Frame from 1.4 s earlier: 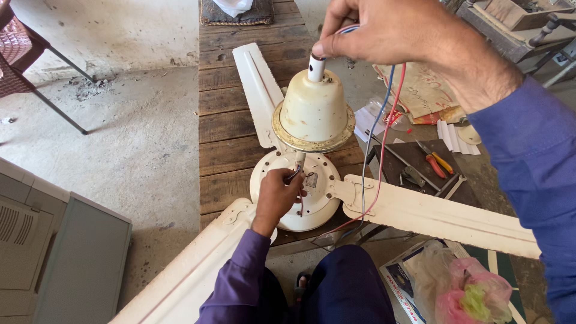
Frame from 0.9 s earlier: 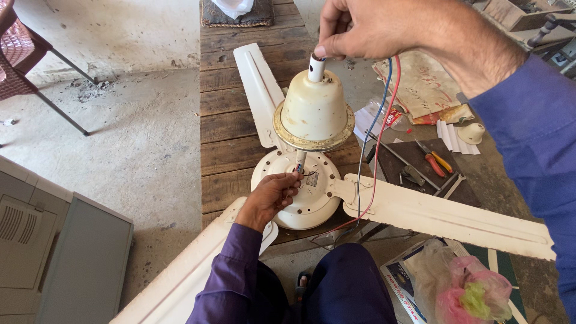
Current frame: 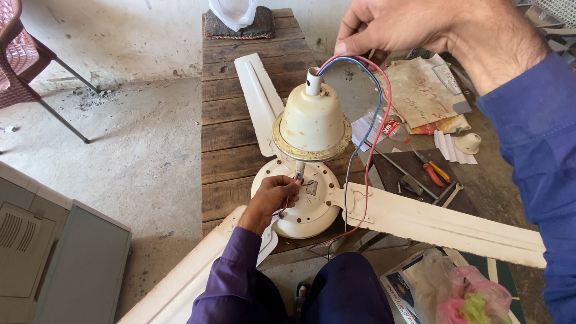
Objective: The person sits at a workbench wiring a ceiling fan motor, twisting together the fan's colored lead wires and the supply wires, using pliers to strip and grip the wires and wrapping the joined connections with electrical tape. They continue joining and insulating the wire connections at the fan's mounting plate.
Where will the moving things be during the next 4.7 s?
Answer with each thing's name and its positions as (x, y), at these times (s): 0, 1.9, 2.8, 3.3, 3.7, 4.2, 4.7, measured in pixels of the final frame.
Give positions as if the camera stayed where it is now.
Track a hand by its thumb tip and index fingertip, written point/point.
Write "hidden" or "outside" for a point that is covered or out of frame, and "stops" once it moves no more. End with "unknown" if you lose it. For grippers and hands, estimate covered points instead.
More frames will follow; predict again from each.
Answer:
red supply wire: (388, 108) (400, 107) (369, 156) stops
blue supply wire: (379, 106) (370, 107) (352, 147) stops
left hand: (300, 181)/(298, 186) (287, 178)/(299, 185) (274, 177)/(283, 186) (287, 194)/(290, 199) (290, 201)/(293, 196) (290, 197)/(301, 191) (301, 180)/(298, 177)
right hand: (338, 54)/(341, 58) (417, 10)/(415, 26) (309, 182)/(308, 165) (302, 196)/(304, 190) (302, 199)/(304, 185) (306, 194)/(304, 189) (305, 193)/(308, 187)

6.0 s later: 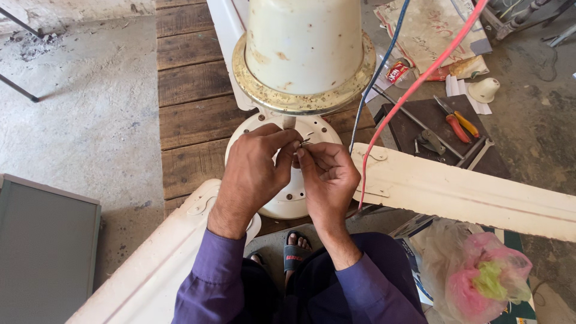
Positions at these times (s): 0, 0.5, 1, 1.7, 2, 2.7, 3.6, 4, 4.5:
bundle of colored fan lead wires: (300, 144) (298, 145) (286, 145) stops
left hand: (292, 147)/(298, 139) (285, 149)/(295, 142) (287, 145)/(291, 171) (292, 151)/(299, 162) (290, 153)/(297, 162) (291, 150)/(292, 165) (292, 151)/(293, 170) (291, 150)/(299, 163) (293, 148)/(294, 169)
right hand: (301, 152)/(308, 146) (299, 153)/(302, 137) (301, 152)/(301, 144) (300, 165)/(297, 171) (305, 164)/(302, 167) (309, 174)/(297, 156) (305, 158)/(303, 169) (304, 173)/(307, 157) (310, 171)/(308, 159)

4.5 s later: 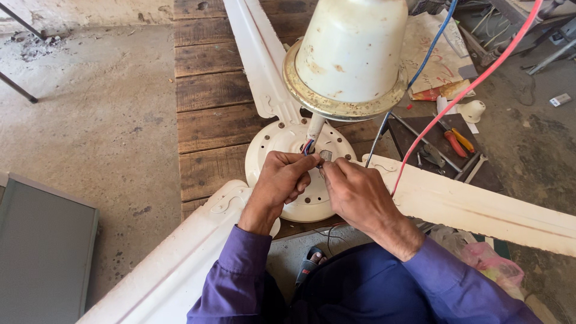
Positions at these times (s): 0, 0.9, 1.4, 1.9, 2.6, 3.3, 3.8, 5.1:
pliers with red and yellow handles: (454, 138) (454, 138) (455, 142) (457, 145) (471, 126) (454, 253) (339, 221) (351, 210)
bundle of colored fan lead wires: (310, 149) (306, 150) (307, 149) (304, 158) (297, 154) (310, 154) stops
left hand: (316, 155)/(316, 175) (312, 155)/(317, 173) (309, 157)/(318, 167) (307, 165)/(298, 186) (302, 162)/(308, 173) (312, 163)/(321, 172) (313, 161)/(313, 173) (319, 166)/(321, 173)
right hand: (329, 177)/(328, 166) (314, 176)/(321, 186) (421, 234)/(407, 250) (463, 145)/(476, 138) (469, 121)/(477, 143) (462, 289)/(429, 288) (340, 240)/(337, 243) (343, 222)/(352, 232)

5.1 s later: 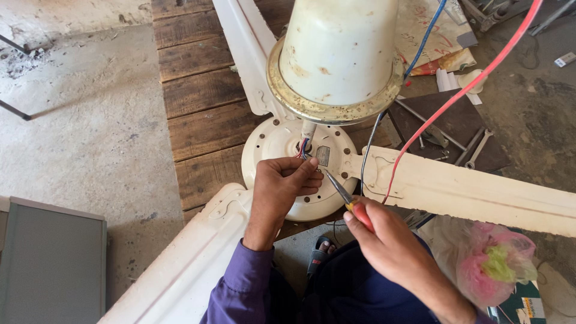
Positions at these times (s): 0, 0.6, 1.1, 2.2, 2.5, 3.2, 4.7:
pliers with red and yellow handles: (352, 203) (336, 205) (336, 205) (340, 201) (335, 204) (343, 203) (341, 206)
right hand: (344, 217)/(355, 225) (328, 215)/(336, 218) (339, 206)/(328, 222) (336, 212)/(356, 180) (330, 207)/(314, 213) (336, 213)/(361, 181) (335, 217)/(357, 184)

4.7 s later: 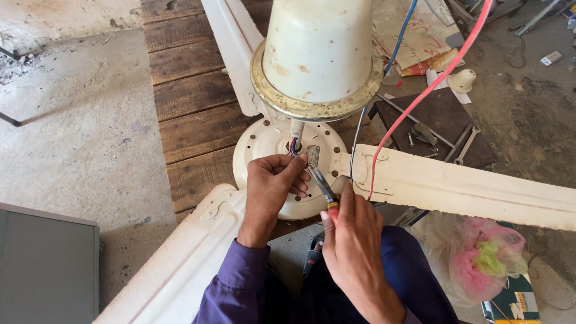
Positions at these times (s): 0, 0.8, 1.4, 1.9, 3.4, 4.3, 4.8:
pliers with red and yellow handles: (332, 204) (330, 200) (331, 205) (322, 205) (449, 113) (453, 126) (453, 126)
left hand: (303, 156)/(307, 166) (303, 159)/(304, 164) (303, 158)/(308, 168) (303, 162)/(305, 168) (319, 173)/(301, 165) (294, 161)/(287, 157) (285, 167)/(294, 149)
right hand: (326, 215)/(347, 183) (331, 195)/(320, 214) (322, 215)/(336, 193) (314, 211)/(319, 222) (433, 119)/(440, 117) (457, 78)/(456, 76) (313, 173)/(299, 183)

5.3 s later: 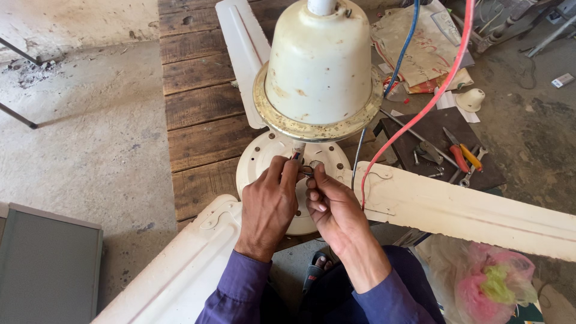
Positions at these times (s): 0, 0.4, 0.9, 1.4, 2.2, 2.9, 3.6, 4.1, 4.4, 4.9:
right hand: (322, 168)/(311, 175) (317, 166)/(314, 175) (316, 183)/(320, 168) (312, 176)/(313, 168) (314, 174)/(317, 181) (299, 226)/(309, 242) (304, 186)/(308, 183) (313, 184)/(301, 195) (306, 196)/(300, 177) (295, 181)/(301, 184)

